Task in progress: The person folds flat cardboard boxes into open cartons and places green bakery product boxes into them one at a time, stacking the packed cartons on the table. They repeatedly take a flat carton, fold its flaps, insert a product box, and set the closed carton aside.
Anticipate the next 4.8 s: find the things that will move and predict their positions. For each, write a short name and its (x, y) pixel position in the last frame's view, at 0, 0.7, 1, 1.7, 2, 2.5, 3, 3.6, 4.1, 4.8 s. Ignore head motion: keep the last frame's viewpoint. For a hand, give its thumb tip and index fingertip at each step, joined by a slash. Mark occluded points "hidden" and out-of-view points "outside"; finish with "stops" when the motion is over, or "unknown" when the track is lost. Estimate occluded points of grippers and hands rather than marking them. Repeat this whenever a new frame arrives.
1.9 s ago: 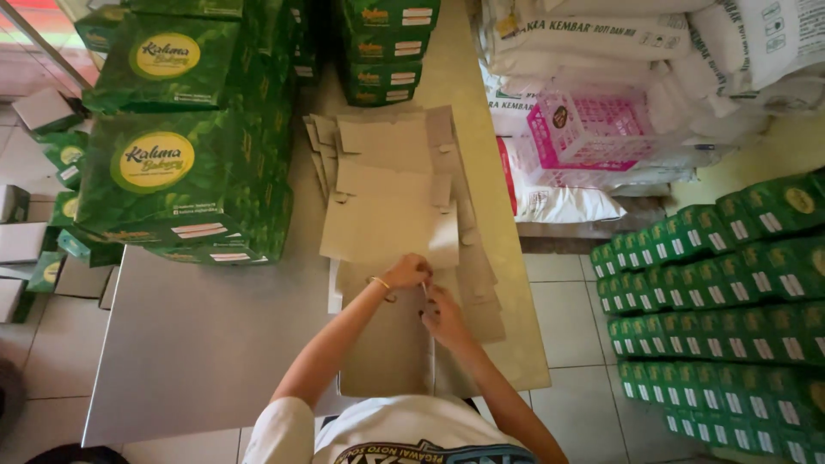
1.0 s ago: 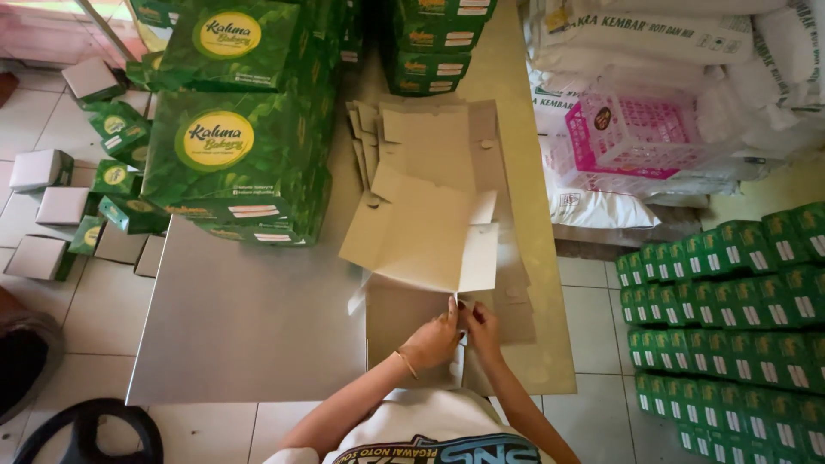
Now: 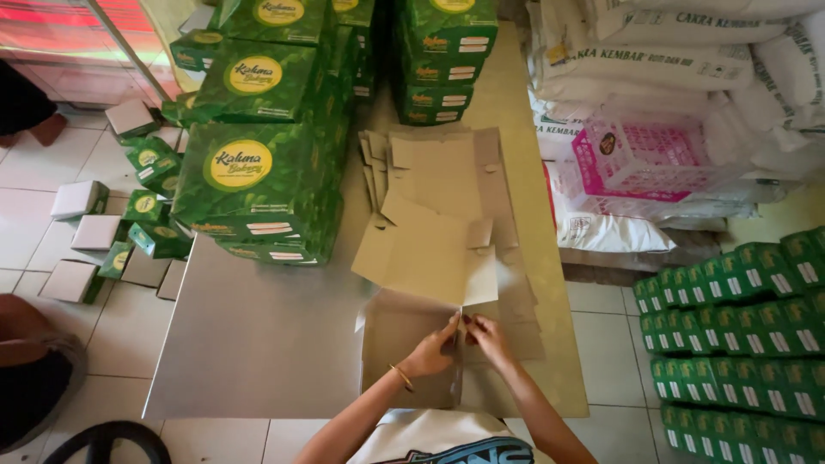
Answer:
green Kaluna Bakery cardboard box: (420, 294) (432, 298) (441, 304) (457, 300) (470, 300) (455, 291) (435, 294) (455, 297) (451, 300) (449, 306)
left hand: (451, 358)/(456, 309) (460, 364)/(473, 337) (434, 343)/(436, 324) (417, 350)/(416, 303) (426, 341)/(430, 304) (392, 332)/(392, 325) (398, 325)/(389, 330) (419, 314)/(407, 322) (412, 317)/(406, 320) (385, 293)/(374, 285)
right hand: (467, 320)/(467, 330) (472, 329)/(472, 335) (474, 340)/(477, 339) (479, 334)/(493, 346) (430, 319)/(439, 306) (440, 303)/(439, 301) (413, 328)/(413, 324) (429, 323)/(425, 319) (422, 326)/(418, 320) (419, 327)/(412, 330)

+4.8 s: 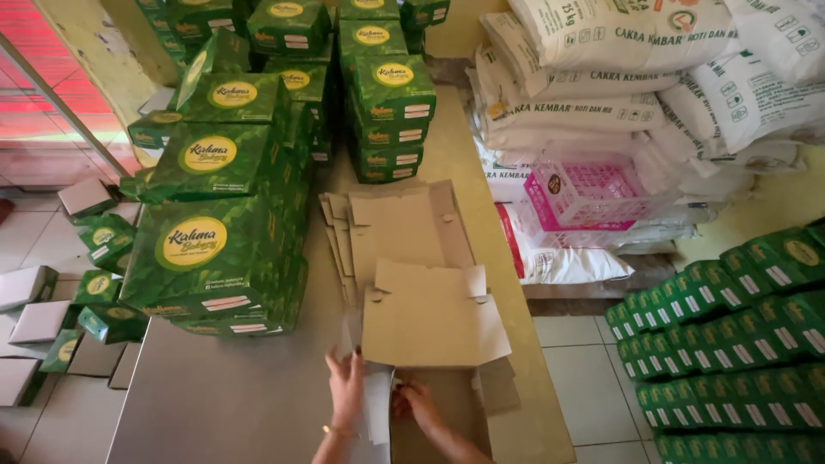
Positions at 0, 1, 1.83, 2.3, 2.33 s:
green Kaluna Bakery cardboard box: (429, 361) (452, 356) (452, 354) (456, 360) (457, 364)
left hand: (364, 355)/(352, 348) (398, 331)/(391, 331) (400, 355)/(392, 357) (407, 359)/(396, 345) (405, 356)/(391, 345)
right hand: (401, 386)/(395, 391) (408, 336)/(418, 291) (417, 369)/(420, 362) (412, 383)/(411, 365) (408, 384)/(407, 365)

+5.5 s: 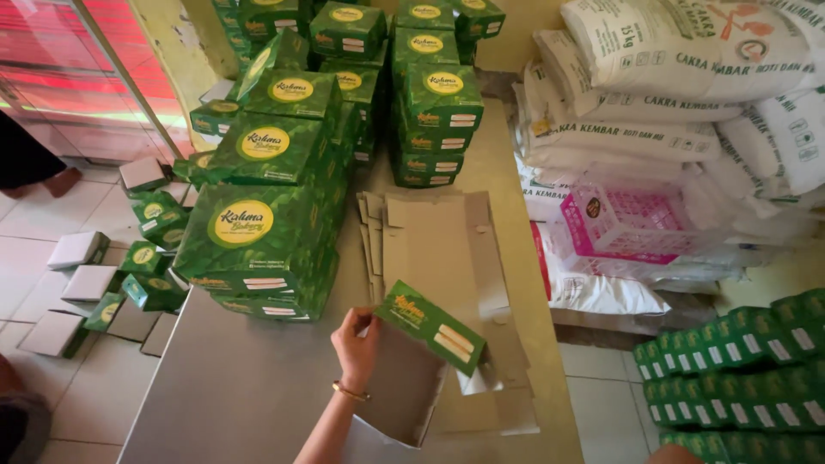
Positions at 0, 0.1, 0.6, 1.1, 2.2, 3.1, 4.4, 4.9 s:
green Kaluna Bakery cardboard box: (419, 354) (419, 358) (420, 359) (414, 364) (399, 365) (394, 382) (440, 367) (453, 397)
left hand: (374, 316)/(371, 314) (374, 317)/(371, 314) (371, 322)/(370, 320) (363, 329)/(361, 322) (412, 388)/(410, 378) (434, 416)/(431, 379) (386, 397)/(384, 369) (383, 371)/(406, 370)

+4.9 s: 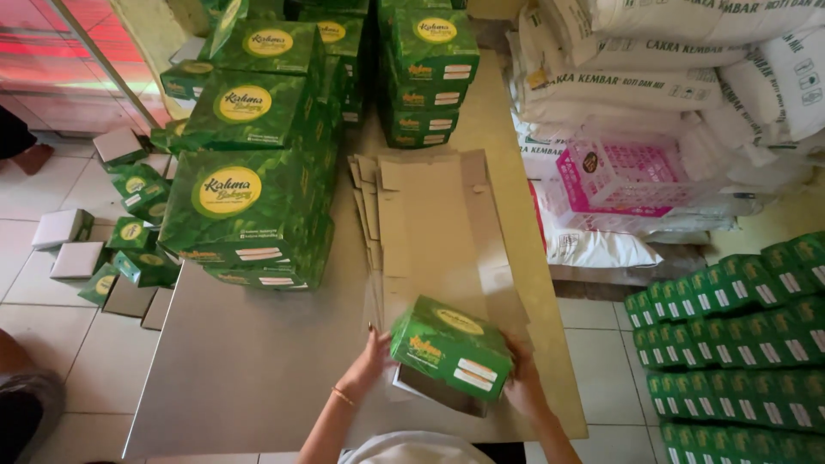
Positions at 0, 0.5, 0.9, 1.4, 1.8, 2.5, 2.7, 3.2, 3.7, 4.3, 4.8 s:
green Kaluna Bakery cardboard box: (449, 353) (449, 356) (452, 356) (401, 355) (317, 342) (264, 323) (258, 326) (249, 314) (255, 317) (268, 300) (253, 303)
left hand: (378, 331)/(401, 328) (414, 359)/(402, 345) (407, 357)/(407, 352) (365, 394)/(356, 356) (283, 387)/(278, 357) (243, 370)/(238, 339) (236, 370)/(233, 338) (214, 347)/(216, 318) (219, 349)/(226, 330) (238, 318)/(236, 313) (290, 282)/(268, 256)
right hand: (499, 363)/(508, 338) (504, 370)/(497, 350) (481, 391)/(486, 372) (448, 403)/(457, 346) (365, 385)/(382, 340) (310, 357)/(330, 322) (311, 358)/(331, 323) (299, 361)/(325, 320) (298, 364)/(322, 329) (296, 332)/(329, 304) (353, 391)/(363, 341)

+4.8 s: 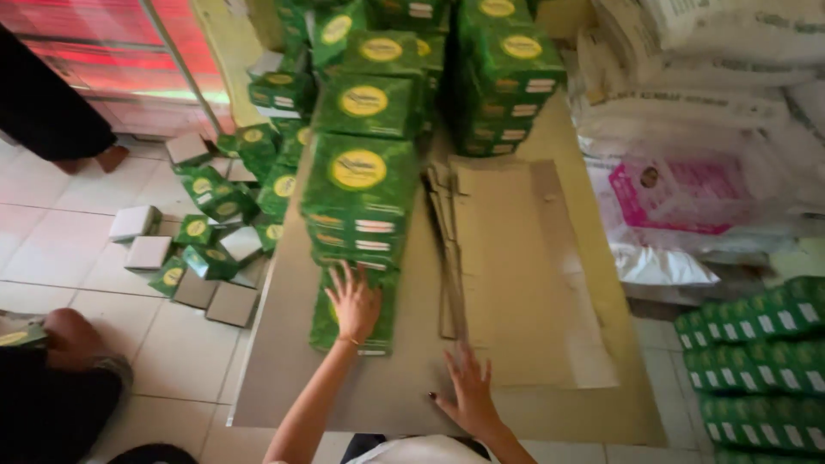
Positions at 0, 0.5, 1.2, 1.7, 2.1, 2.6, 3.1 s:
green Kaluna Bakery cardboard box: (353, 309) (363, 323) stops
flat brown cardboard box blank: (526, 273) (518, 285) (540, 247) (511, 280) (506, 274) (510, 288) (510, 288)
left hand: (378, 292)/(359, 266) (422, 328)/(410, 310) (462, 359)/(450, 337) (482, 354)/(491, 350) (482, 366)/(485, 370) (500, 376)/(489, 386) (497, 370)/(501, 377)
right hand: (437, 402)/(450, 353) (506, 401)/(496, 371) (625, 281)/(623, 276) (532, 390)/(526, 382) (528, 372)/(535, 373) (524, 386)/(524, 380) (523, 383)/(519, 370)

